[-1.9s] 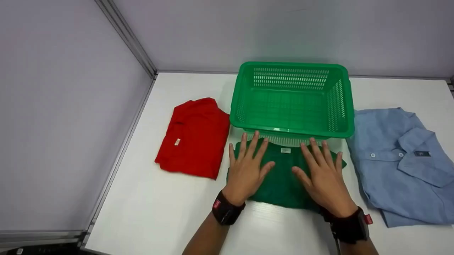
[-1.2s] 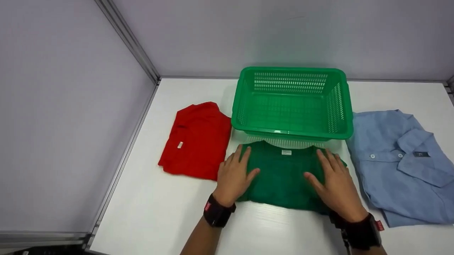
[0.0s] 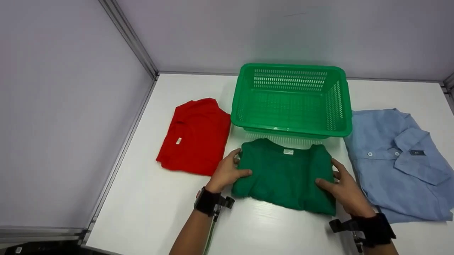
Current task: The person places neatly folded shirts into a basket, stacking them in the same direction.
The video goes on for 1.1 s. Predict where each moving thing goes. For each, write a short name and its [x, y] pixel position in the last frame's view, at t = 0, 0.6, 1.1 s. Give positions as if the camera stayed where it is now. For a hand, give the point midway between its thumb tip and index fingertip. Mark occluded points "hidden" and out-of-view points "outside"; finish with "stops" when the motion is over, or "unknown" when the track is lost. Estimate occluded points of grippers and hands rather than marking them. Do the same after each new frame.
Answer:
folded green T-shirt: [285, 177] [288, 182] [293, 163]
left hand: [246, 159] [250, 162] [247, 143]
right hand: [324, 167] [327, 167] [344, 148]

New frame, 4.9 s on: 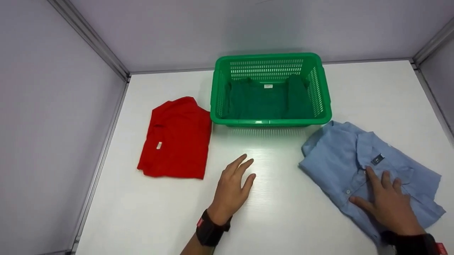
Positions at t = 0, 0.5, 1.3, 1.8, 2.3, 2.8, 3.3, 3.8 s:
folded light blue collared shirt: [364, 177] [319, 187] [274, 180] [274, 180] [274, 181] [274, 183] [275, 184] [281, 184]
left hand: [254, 165] [251, 169] [222, 165] [221, 161] [233, 166] [234, 163] [234, 162] [233, 159]
right hand: [357, 181] [315, 193] [279, 174] [336, 165] [319, 166] [312, 167] [313, 167] [324, 162]

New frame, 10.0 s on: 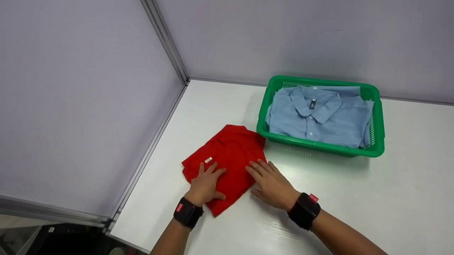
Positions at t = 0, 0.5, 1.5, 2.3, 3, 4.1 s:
folded red T-shirt: [226, 166] [232, 177] [239, 178] [268, 188] [295, 195] [307, 190]
left hand: [226, 181] [224, 183] [230, 188] [256, 194] [278, 197] [289, 183]
right hand: [250, 178] [241, 178] [244, 183] [272, 195] [298, 203] [315, 193]

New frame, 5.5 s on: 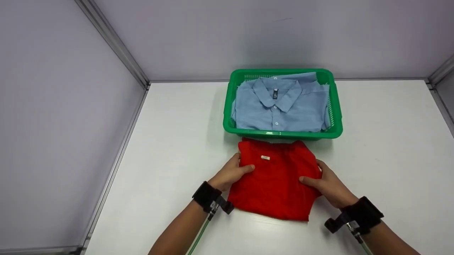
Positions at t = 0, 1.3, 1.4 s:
folded red T-shirt: [275, 180] [287, 167] [287, 160]
left hand: [253, 160] [252, 147] [253, 142]
right hand: [303, 167] [327, 151] [327, 145]

